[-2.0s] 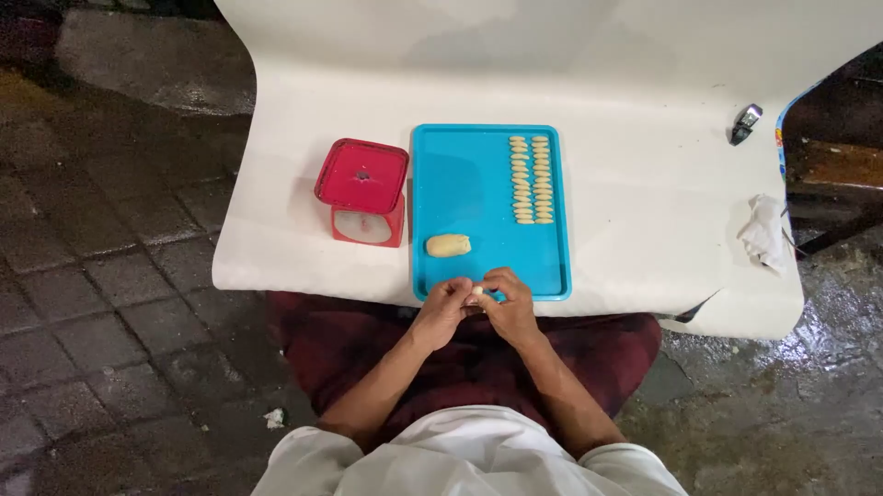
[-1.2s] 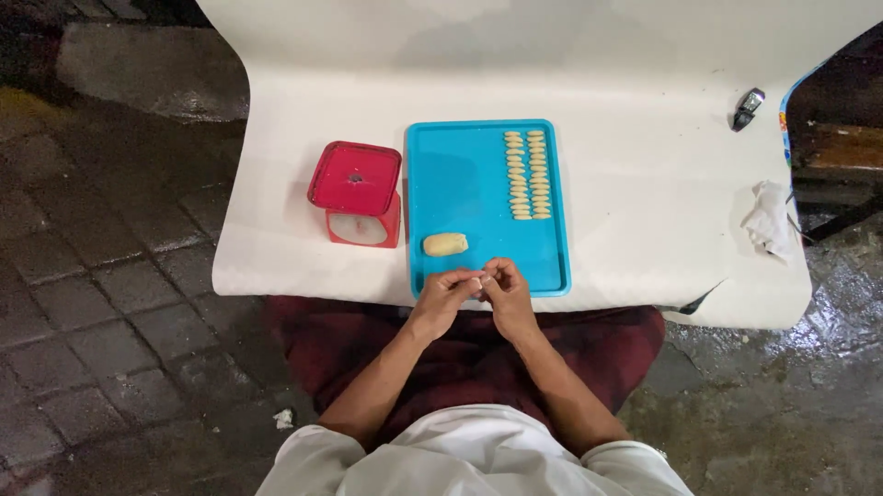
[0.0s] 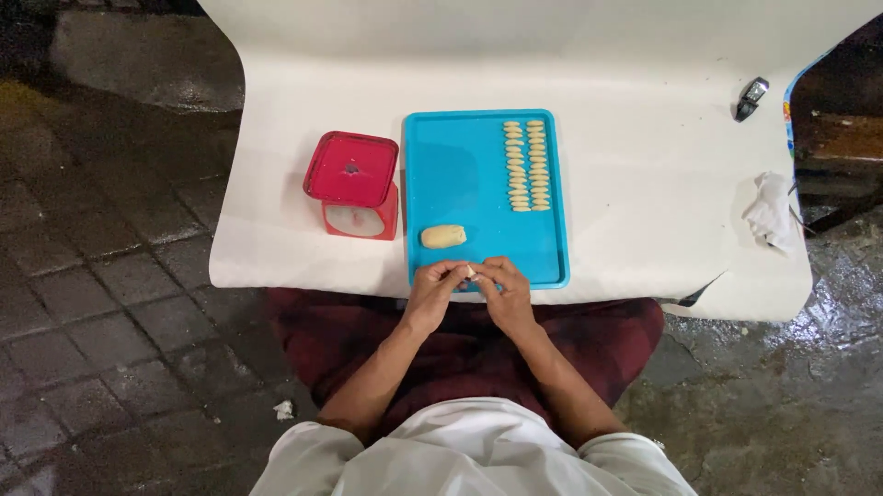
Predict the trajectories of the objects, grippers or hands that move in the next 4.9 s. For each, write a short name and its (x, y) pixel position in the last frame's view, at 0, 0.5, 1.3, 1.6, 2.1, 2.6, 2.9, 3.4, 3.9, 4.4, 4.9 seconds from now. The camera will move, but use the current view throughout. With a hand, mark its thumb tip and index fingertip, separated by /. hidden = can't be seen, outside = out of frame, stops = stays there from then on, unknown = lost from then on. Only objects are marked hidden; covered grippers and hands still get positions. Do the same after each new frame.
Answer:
small piece of pale dough: (470, 273) (477, 266) (478, 268) (476, 273) (480, 269) (477, 273) (481, 266) (485, 255) (486, 263) (474, 261) (475, 261)
left hand: (468, 267)/(472, 266) (477, 266)/(481, 261) (472, 261)/(476, 267) (470, 265)/(471, 261) (479, 273)/(479, 266) (474, 272)/(478, 262) (469, 270)/(475, 265) (478, 253)/(484, 252) (473, 261)/(475, 264) (471, 261)/(472, 254) (474, 264)/(475, 261)
right hand: (477, 274)/(470, 267) (472, 272)/(468, 270) (470, 272)/(475, 262) (474, 276)/(474, 260) (488, 266)/(483, 267) (481, 271)/(472, 276) (480, 272)/(485, 263) (483, 259)/(488, 252) (488, 264)/(480, 256) (476, 268)/(475, 261) (476, 263)/(473, 253)

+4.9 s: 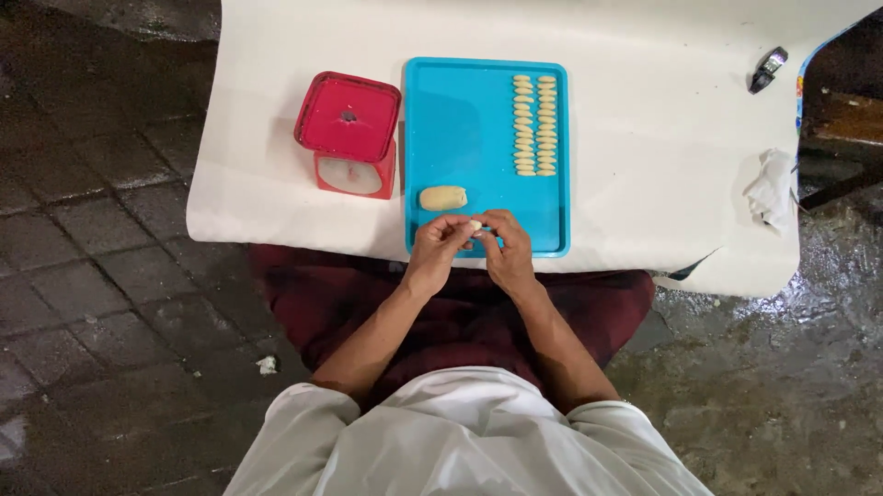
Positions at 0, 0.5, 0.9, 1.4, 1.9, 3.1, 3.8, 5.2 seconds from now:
left hand: (472, 227)/(473, 222) (484, 225)/(481, 212) (479, 228)/(481, 212) (478, 233)/(479, 211) (461, 211)/(469, 208) (470, 208)/(476, 220) (466, 217)/(473, 232) (474, 227)/(479, 226)

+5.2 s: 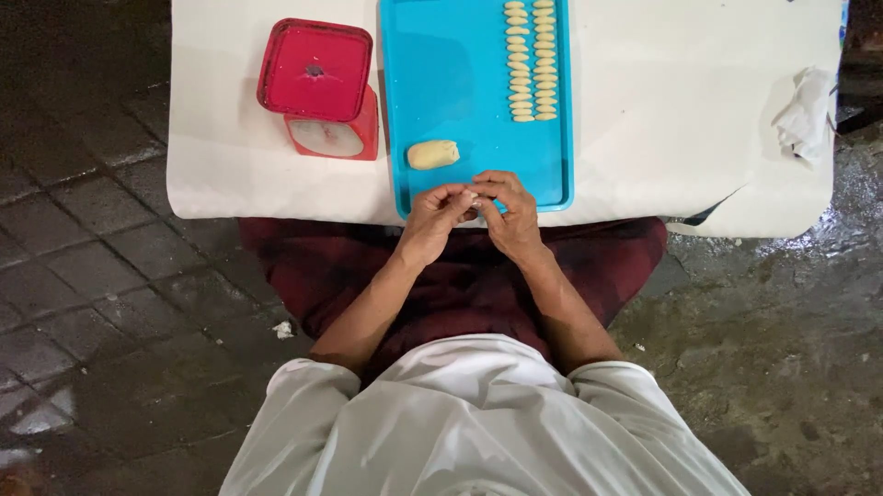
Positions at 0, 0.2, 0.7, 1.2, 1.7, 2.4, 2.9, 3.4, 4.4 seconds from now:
small piece of pale dough: (473, 197) (468, 200) (475, 178) (470, 170) (469, 186) (460, 195) hidden hidden (470, 148)
left hand: (470, 195)/(476, 194) (465, 192)/(471, 190) (469, 176)/(476, 176) (467, 171)/(468, 161) (463, 186)/(468, 175) (467, 196)/(472, 182) (485, 199)/(516, 176) (443, 143)/(490, 113) (445, 138)/(462, 112)
right hand: (475, 195)/(470, 184) (470, 198)/(466, 185) (475, 184)/(474, 171) (495, 172)/(494, 159) (474, 188)/(475, 183) (469, 201)/(469, 196) (521, 173)/(522, 118) (473, 124)/(493, 63) (475, 160)/(476, 148)

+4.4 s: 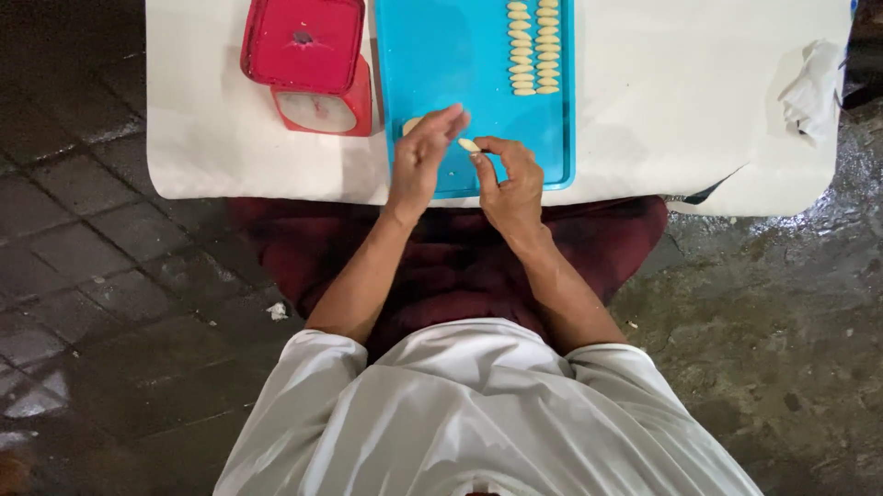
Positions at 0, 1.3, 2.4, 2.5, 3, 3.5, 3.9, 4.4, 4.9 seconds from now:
small piece of pale dough: (469, 145) (555, 97) stops
thick log of pale dough: (417, 127) (417, 127) (417, 127) (417, 127) (434, 119) (433, 113) (436, 108) (436, 129) (431, 160)
small piece of pale dough: hidden hidden hidden hidden hidden hidden hidden (484, 109) (456, 149)
left hand: (441, 132)/(460, 103) (443, 158)/(438, 138) (432, 164)/(429, 147) (431, 164)/(429, 150) (442, 128)/(437, 102) (427, 118)/(436, 98) (439, 123)/(444, 95) (439, 142)/(445, 120) (456, 159)/(457, 145)
right hand: (473, 155)/(474, 143) (563, 103)/(562, 96) (553, 95)/(559, 83) (558, 98)/(562, 83) (472, 140)/(468, 120) (450, 133)/(452, 101) (460, 117)/(457, 105) (497, 106)/(484, 99) (460, 151)/(463, 148)

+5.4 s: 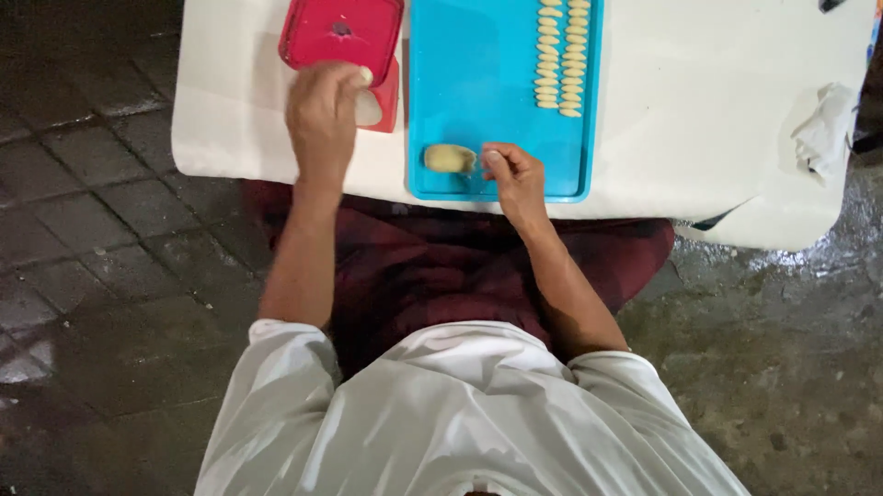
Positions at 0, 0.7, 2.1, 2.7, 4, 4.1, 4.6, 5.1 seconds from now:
small piece of pale dough: (364, 76) (347, 57) (475, 184) (474, 194) (473, 200) (474, 198) (473, 195) (470, 207)
left hand: (366, 77)/(359, 75) (321, 51)/(321, 44) (473, 176)/(476, 178) (473, 186)/(472, 188) (471, 191)/(471, 198) (470, 189)/(467, 201) (465, 186)/(468, 190) (465, 194)/(459, 199)
right hand: (490, 154)/(482, 149) (523, 159)/(515, 159) (470, 188)/(465, 188) (474, 188)/(470, 190) (467, 202)/(464, 206) (464, 206)/(481, 188) (472, 196)/(469, 188) (467, 208)/(462, 200)

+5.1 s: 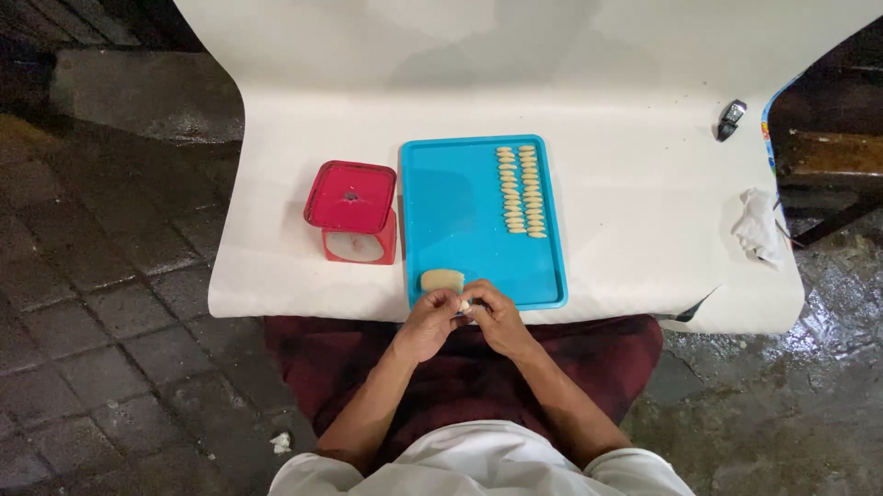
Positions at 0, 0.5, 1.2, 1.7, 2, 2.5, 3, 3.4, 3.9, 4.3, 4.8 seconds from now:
small piece of pale dough: (465, 304) (467, 292) (463, 294) (462, 290) (467, 292) (468, 293) (464, 298) (468, 283) (462, 292) (467, 300) (462, 286)
left hand: (462, 297)/(457, 302) (462, 294)/(462, 292) (458, 292)/(459, 286) (451, 289)/(463, 284) (461, 292)/(462, 287) (459, 298)/(464, 295) (458, 292)/(461, 294) (462, 288)/(463, 277) (458, 293)/(458, 295) (468, 293)/(471, 305) (463, 289)/(466, 287)
right hand: (464, 307)/(459, 301) (475, 295)/(476, 280) (468, 292)/(457, 290) (459, 294)/(453, 295) (475, 288)/(460, 291) (465, 297)/(472, 294) (458, 299)/(457, 294) (466, 288)/(480, 267) (461, 296)/(461, 294) (465, 306)/(474, 293) (465, 291)/(460, 281)

